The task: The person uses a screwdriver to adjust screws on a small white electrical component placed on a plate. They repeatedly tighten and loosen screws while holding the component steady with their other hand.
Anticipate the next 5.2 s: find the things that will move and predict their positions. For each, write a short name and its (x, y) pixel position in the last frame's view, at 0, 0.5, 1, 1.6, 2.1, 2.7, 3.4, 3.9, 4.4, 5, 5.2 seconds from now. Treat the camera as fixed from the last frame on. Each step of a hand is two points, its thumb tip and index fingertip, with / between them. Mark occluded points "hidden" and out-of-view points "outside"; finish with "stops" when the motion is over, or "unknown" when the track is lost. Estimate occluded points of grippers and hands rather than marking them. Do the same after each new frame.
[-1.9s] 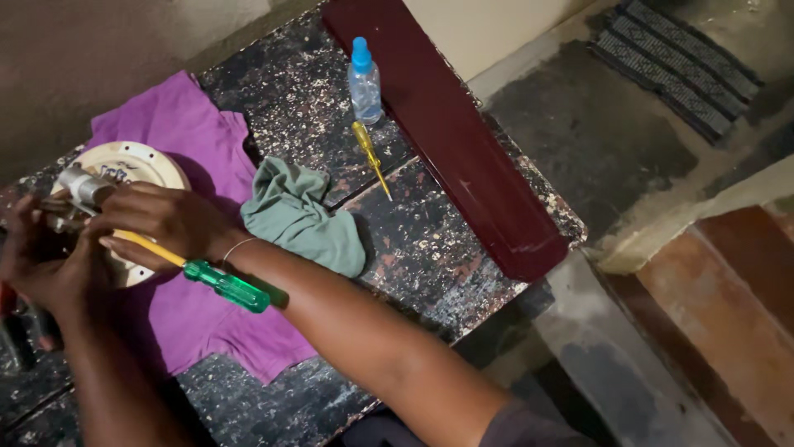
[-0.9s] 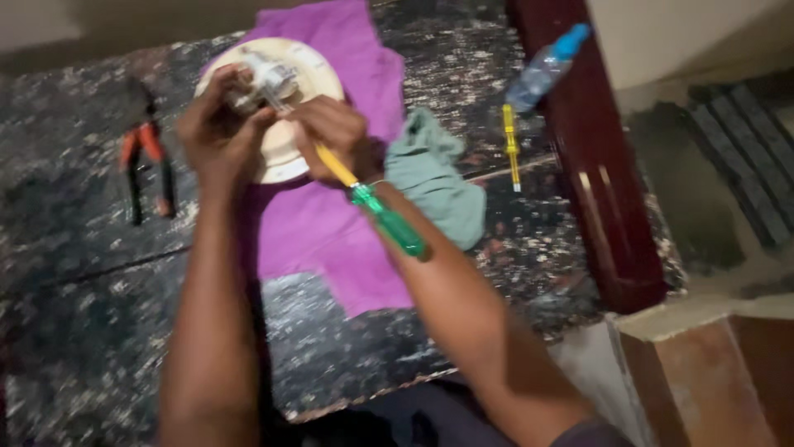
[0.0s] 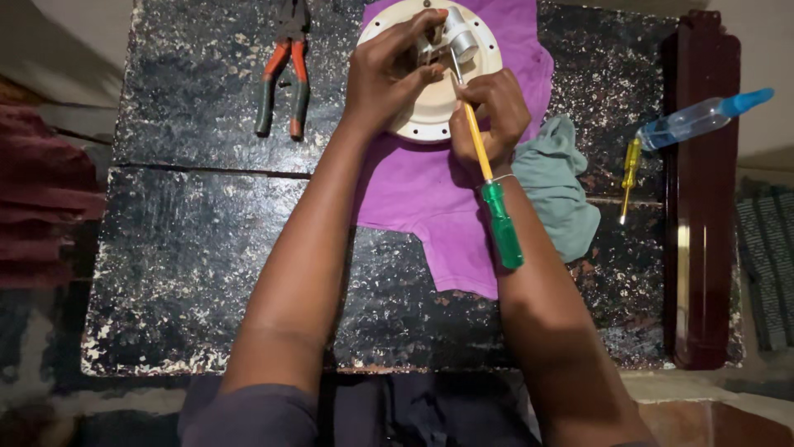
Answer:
green-handled screwdriver with yellow shaft: (485, 169) (493, 163) (504, 163) (505, 163) (499, 161) (510, 152) (495, 159) (507, 156) stops
right hand: (461, 105)/(465, 96) (456, 105)/(463, 99) (466, 99)/(471, 100) stops

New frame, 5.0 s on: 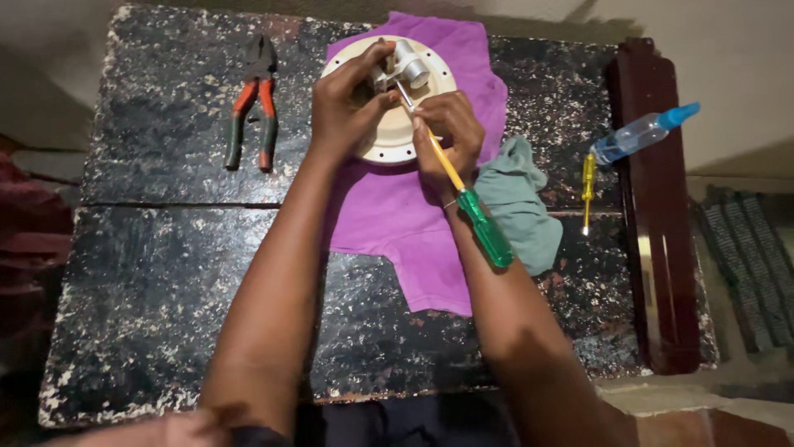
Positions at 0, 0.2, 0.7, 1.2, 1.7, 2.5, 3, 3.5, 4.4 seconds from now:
green-handled screwdriver with yellow shaft: (455, 179) (454, 180) (457, 175) (453, 174) (449, 177) (449, 177) (455, 174) (454, 177) (503, 174)
right hand: (417, 123)/(419, 117) (417, 124)/(418, 116) (414, 121)/(414, 112) (411, 123)/(414, 116) (408, 128)/(411, 120) (409, 121)/(416, 112) (411, 126)/(412, 116) (411, 127)/(409, 122) (460, 115)/(441, 110)

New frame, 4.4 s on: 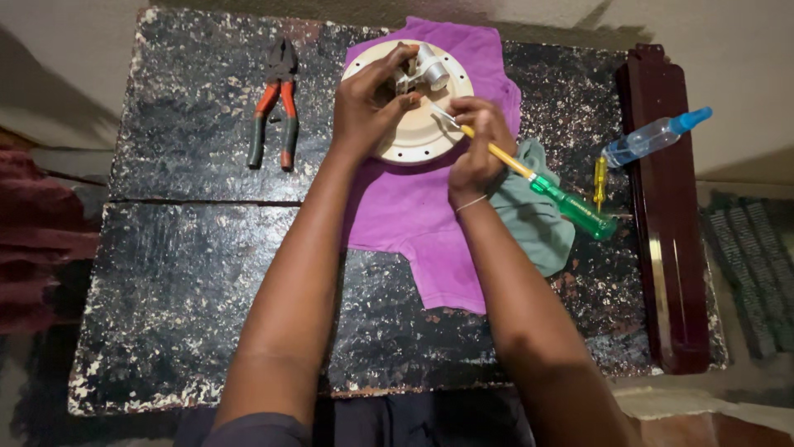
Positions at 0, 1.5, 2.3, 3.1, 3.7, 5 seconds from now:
green-handled screwdriver with yellow shaft: (524, 171) (495, 161) (493, 163) (492, 164) (490, 165) (446, 145)
right hand: (482, 113)/(462, 109) (477, 113)/(472, 121) (477, 117)/(464, 125) (476, 115)/(463, 126) (484, 119)/(470, 111) (422, 111)/(424, 92)

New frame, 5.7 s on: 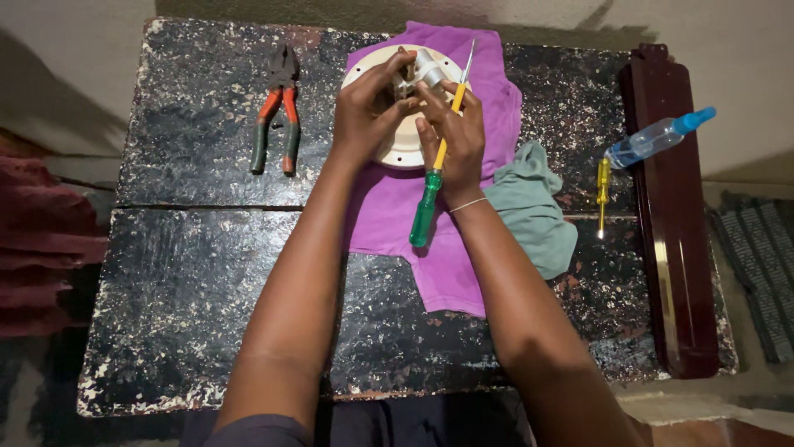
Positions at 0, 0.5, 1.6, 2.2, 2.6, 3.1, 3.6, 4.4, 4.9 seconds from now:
green-handled screwdriver with yellow shaft: (443, 147) (436, 152) (439, 148) (464, 155) (469, 184) (471, 182) (469, 182) (478, 173) (481, 177)
right hand: (417, 118)/(421, 93) (414, 119)/(419, 87) (414, 120)/(417, 101) (456, 135)/(451, 92) (449, 140)/(435, 131) (452, 131)/(437, 135) (449, 130)/(434, 133) (465, 118)/(442, 130) (467, 118)/(442, 129)

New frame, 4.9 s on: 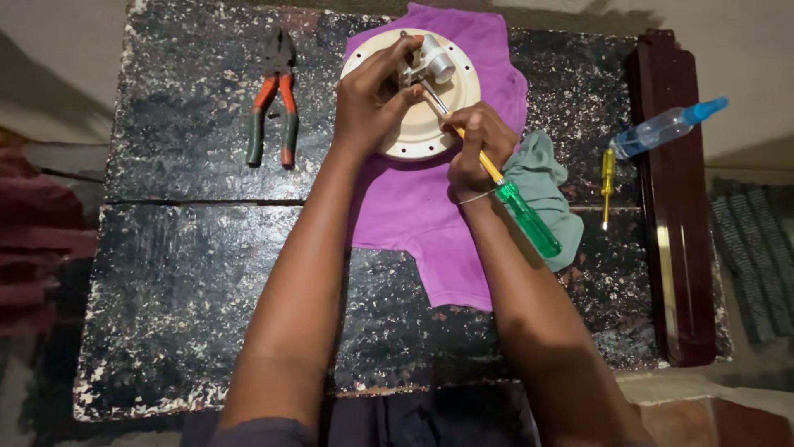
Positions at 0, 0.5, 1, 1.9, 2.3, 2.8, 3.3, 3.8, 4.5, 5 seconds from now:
green-handled screwdriver with yellow shaft: (493, 173) (493, 174) (495, 171) (504, 167) (505, 166) (504, 161) (509, 159) stops
right hand: (480, 111)/(451, 121) (481, 114)/(455, 123) (484, 112)/(451, 120) (495, 108)/(458, 121) (492, 106)/(457, 120) (490, 101)/(452, 116) (492, 101)/(455, 113) (498, 101)/(459, 114) (500, 100)/(461, 112) (496, 98)/(463, 109)

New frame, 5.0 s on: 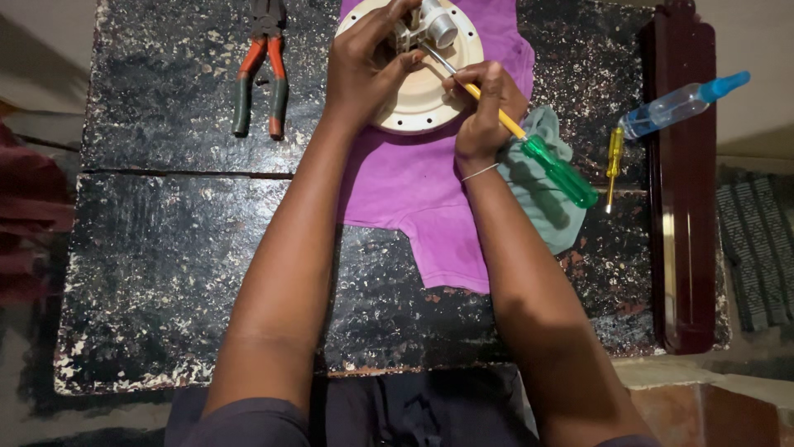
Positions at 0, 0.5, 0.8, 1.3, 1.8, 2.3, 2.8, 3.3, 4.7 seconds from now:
green-handled screwdriver with yellow shaft: (516, 132) (514, 135) (513, 136) (506, 132) (500, 136) (468, 146) (472, 141) (473, 156) (474, 145)
right hand: (499, 66)/(464, 79) (498, 70)/(457, 83) (498, 70)/(455, 83) (488, 68)/(466, 64) (468, 69)/(469, 57) (428, 82)/(434, 72) (450, 76)/(454, 60) (439, 93)/(441, 86) (437, 84)/(438, 72)

